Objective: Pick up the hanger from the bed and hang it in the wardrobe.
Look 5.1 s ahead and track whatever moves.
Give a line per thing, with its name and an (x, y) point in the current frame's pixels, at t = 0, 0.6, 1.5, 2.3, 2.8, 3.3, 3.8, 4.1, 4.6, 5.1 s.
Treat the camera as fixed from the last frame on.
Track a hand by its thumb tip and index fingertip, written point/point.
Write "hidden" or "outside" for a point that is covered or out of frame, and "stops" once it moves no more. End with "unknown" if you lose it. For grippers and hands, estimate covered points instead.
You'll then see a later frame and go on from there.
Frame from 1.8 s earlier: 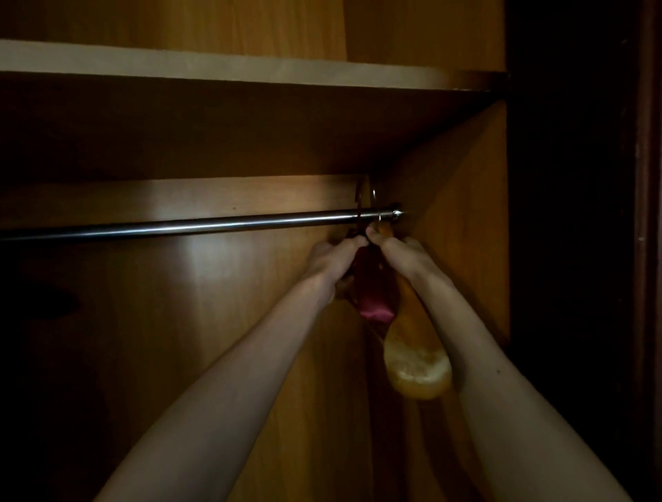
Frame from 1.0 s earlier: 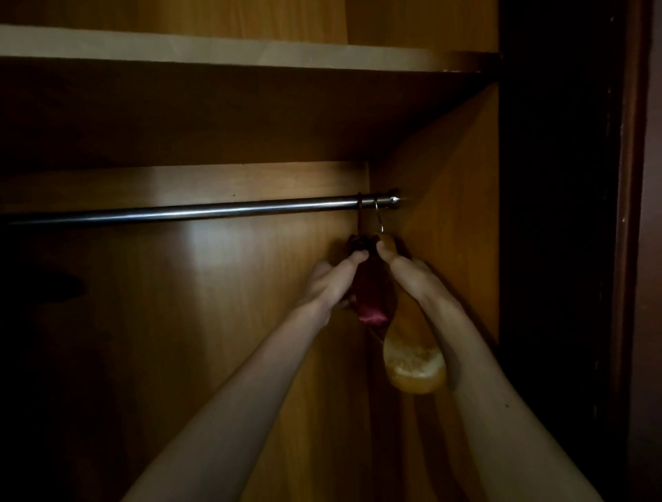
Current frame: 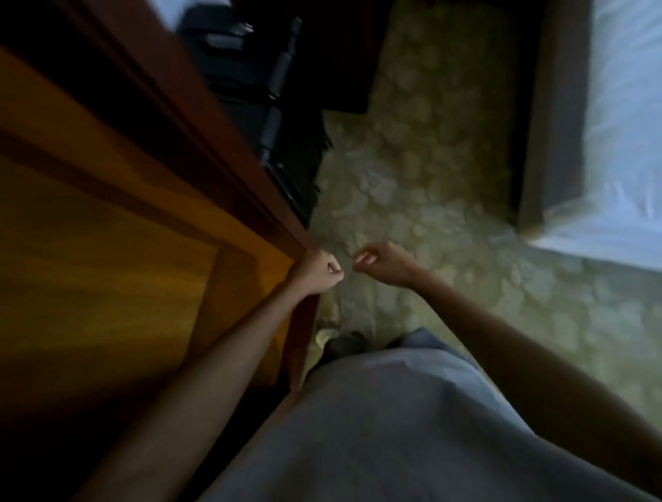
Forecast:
left hand: (343, 273)/(338, 276) (548, 326)/(547, 333) outside outside outside outside outside outside outside outside
right hand: (355, 266)/(354, 267) (547, 443)/(536, 445) outside outside outside outside outside outside outside outside

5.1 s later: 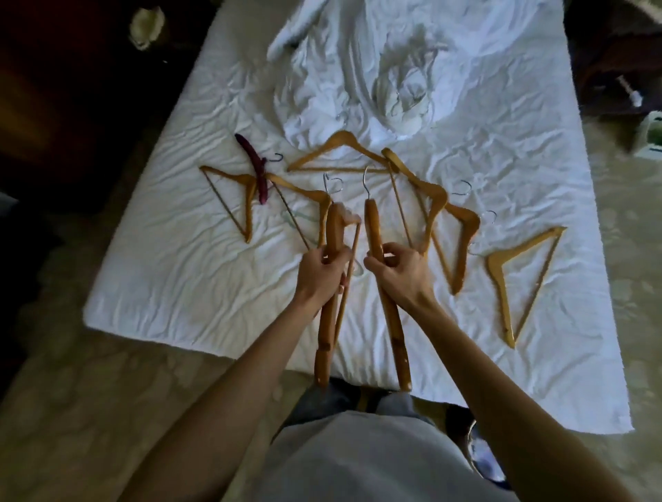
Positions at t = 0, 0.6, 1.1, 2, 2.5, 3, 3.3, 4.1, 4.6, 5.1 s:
orange-brown wooden hanger: (335, 230) outside outside outside hidden hidden hidden outside outside hidden
orange-brown wooden hanger: (372, 226) outside outside outside outside hidden hidden outside outside hidden
left hand: (347, 247)/(349, 262) outside outside outside outside unknown
right hand: (367, 258)/(370, 257) outside outside outside outside unknown

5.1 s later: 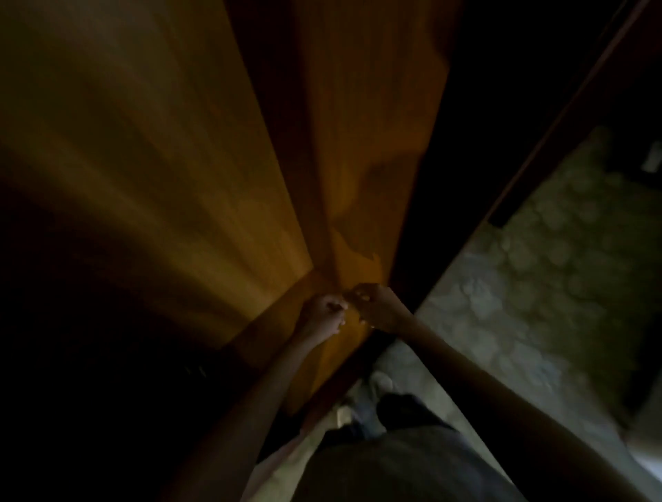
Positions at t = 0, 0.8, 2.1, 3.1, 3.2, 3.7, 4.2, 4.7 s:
left hand: (340, 312)/(345, 314) (471, 484)/(466, 493) outside outside outside unknown
right hand: (348, 297)/(347, 304) outside outside outside unknown

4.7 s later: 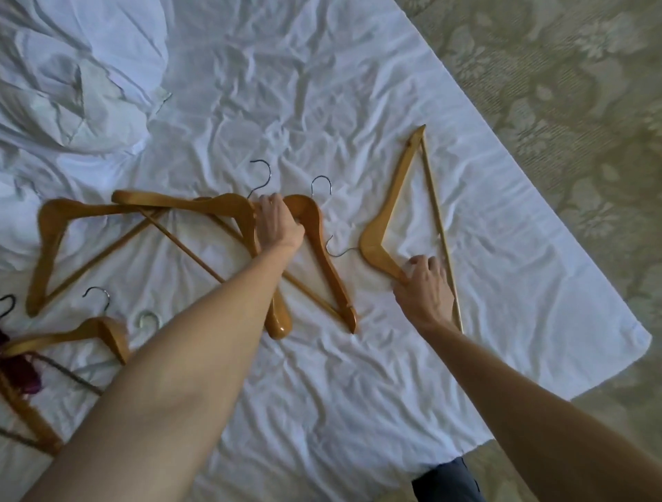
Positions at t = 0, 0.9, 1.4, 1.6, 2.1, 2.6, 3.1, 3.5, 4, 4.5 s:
orange-brown wooden hanger: (304, 208) (328, 240) (303, 289) (313, 300) (282, 337) hidden hidden hidden hidden hidden
pale slim wooden hanger: (371, 245) (532, 285) (507, 274) (450, 276) (372, 309) hidden hidden hidden hidden hidden
left hand: (291, 221)/(281, 201) (312, 252)/(307, 241) (325, 319)/(323, 355) (347, 337)/(338, 337) (323, 374)/(308, 365) unknown
right hand: (401, 288)/(414, 263) (521, 309)/(514, 307) (490, 306)/(483, 311) (436, 305)/(438, 312) (358, 362)/(363, 361) unknown

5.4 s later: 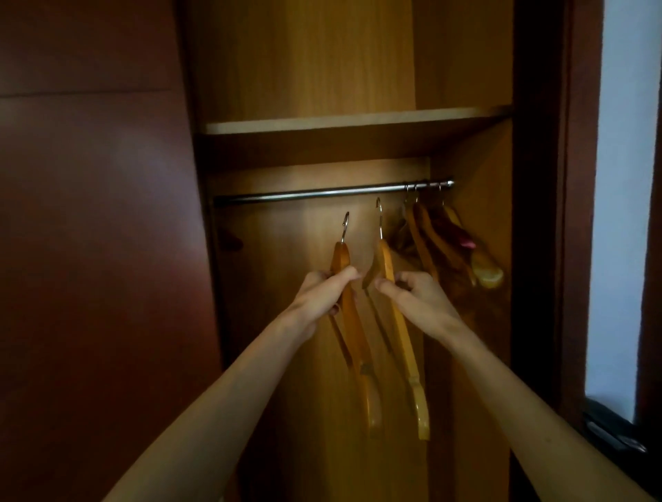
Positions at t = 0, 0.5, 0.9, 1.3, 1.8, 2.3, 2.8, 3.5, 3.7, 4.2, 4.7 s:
orange-brown wooden hanger: (342, 269) (364, 215) (371, 218) (377, 223) (378, 224) (382, 241) hidden hidden hidden hidden hidden
pale slim wooden hanger: (387, 267) (385, 214) (391, 220) (395, 225) (395, 228) (403, 244) hidden hidden hidden hidden hidden
left hand: (360, 270)/(361, 289) (373, 206)/(373, 218) (380, 209)/(383, 219) (385, 219)/(387, 229) (381, 233)/(383, 244) (394, 382)/(398, 390) outside outside outside outside unknown
right hand: (375, 280)/(374, 288) (379, 213)/(378, 225) (384, 218)/(385, 231) (391, 227)/(390, 238) (394, 240)/(395, 250) (417, 339)/(413, 341) outside outside outside unknown

